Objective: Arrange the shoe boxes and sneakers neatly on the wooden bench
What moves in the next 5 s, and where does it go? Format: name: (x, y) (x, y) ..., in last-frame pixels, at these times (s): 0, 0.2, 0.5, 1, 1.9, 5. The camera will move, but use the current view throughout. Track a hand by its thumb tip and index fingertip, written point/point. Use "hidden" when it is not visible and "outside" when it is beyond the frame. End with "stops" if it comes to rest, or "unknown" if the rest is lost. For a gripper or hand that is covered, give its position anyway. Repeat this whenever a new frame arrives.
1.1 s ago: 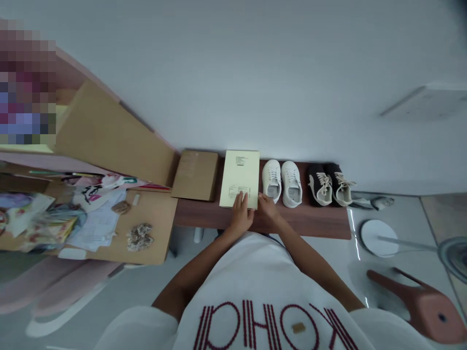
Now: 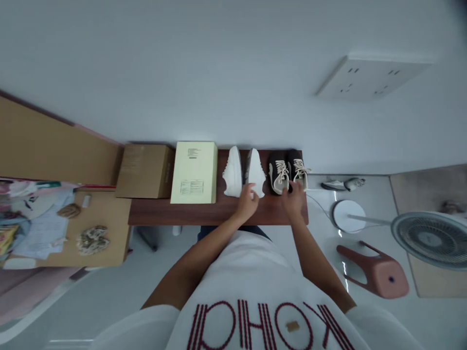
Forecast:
brown shoe box: (144, 171) (144, 171) (144, 171) (144, 171) (144, 171) (133, 169)
left hand: (255, 194)/(256, 184) (286, 196)/(287, 188) (286, 184)/(287, 182) (281, 200)/(280, 193) (137, 208)/(143, 198) (104, 185)/(127, 184)
right hand: (282, 189)/(284, 183) (293, 184)/(296, 182) (311, 181)/(310, 188) unknown

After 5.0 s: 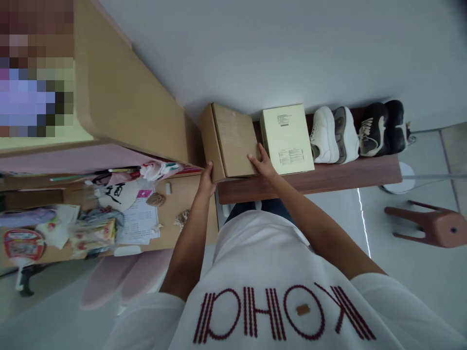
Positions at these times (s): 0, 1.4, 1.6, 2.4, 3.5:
brown shoe box: (231, 142) (236, 145) (241, 145) (231, 145) (231, 144)
left hand: (210, 161)/(218, 160) (218, 165)/(227, 166) (224, 166)/(229, 167) (220, 166)/(212, 161) (220, 161)/(206, 156)
right hand: (247, 154)/(256, 144) (246, 164)/(252, 150) (254, 163)/(259, 147) (246, 163)/(253, 152) (245, 159)/(255, 148)

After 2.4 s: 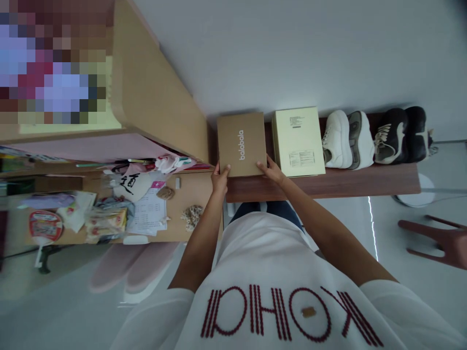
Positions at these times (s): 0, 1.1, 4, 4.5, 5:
left hand: (230, 164)/(221, 159) (230, 159)/(216, 153) (285, 160)/(283, 162) (291, 165)/(283, 162) (289, 166)/(277, 157)
right hand: (256, 162)/(263, 152) (254, 158)/(265, 148) (327, 152)/(323, 141) (339, 150)/(325, 145) (322, 161)/(312, 152)

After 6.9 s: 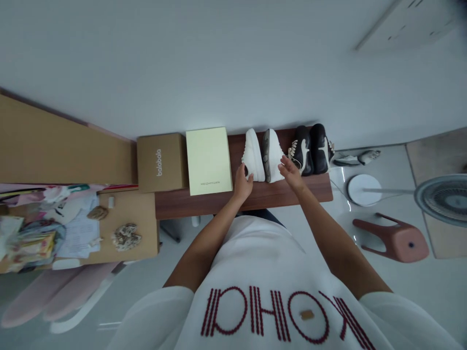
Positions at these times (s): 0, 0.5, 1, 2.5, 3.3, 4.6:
left hand: (254, 174)/(245, 162) (258, 177)/(253, 174) unknown
right hand: (278, 164)/(280, 155) (276, 173)/(276, 173) (273, 172)/(276, 172) (264, 174)/(264, 175) (320, 162)/(323, 159) (314, 164)/(315, 166)

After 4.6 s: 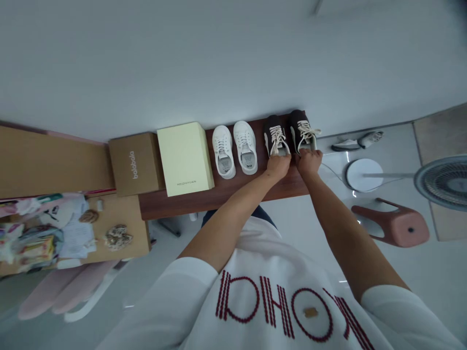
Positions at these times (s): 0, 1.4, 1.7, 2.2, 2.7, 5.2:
white sneaker: (223, 152) (223, 152) (223, 152) (223, 152) (223, 152) (227, 161)
left hand: (285, 164)/(287, 161) (248, 171)/(247, 162) (203, 202)/(204, 195) unknown
right hand: (297, 156)/(299, 157) (272, 160)/(272, 156) (244, 179)/(243, 176) (208, 180)/(213, 180) (193, 175)/(191, 177) unknown

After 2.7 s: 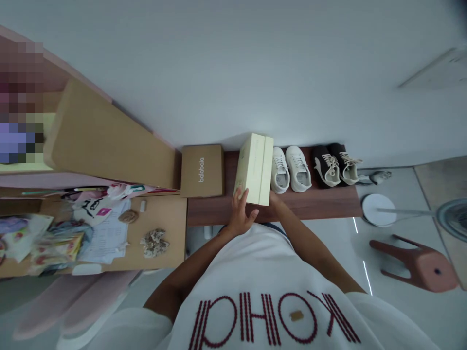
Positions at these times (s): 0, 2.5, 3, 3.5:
brown shoe box: (202, 170) (202, 170) (203, 171) (211, 176)
white sneaker: (279, 170) (291, 176) (286, 177) (286, 177)
left hand: (255, 210)/(245, 190) (284, 195)/(284, 188) (177, 189)/(187, 187) (204, 208)/(199, 189)

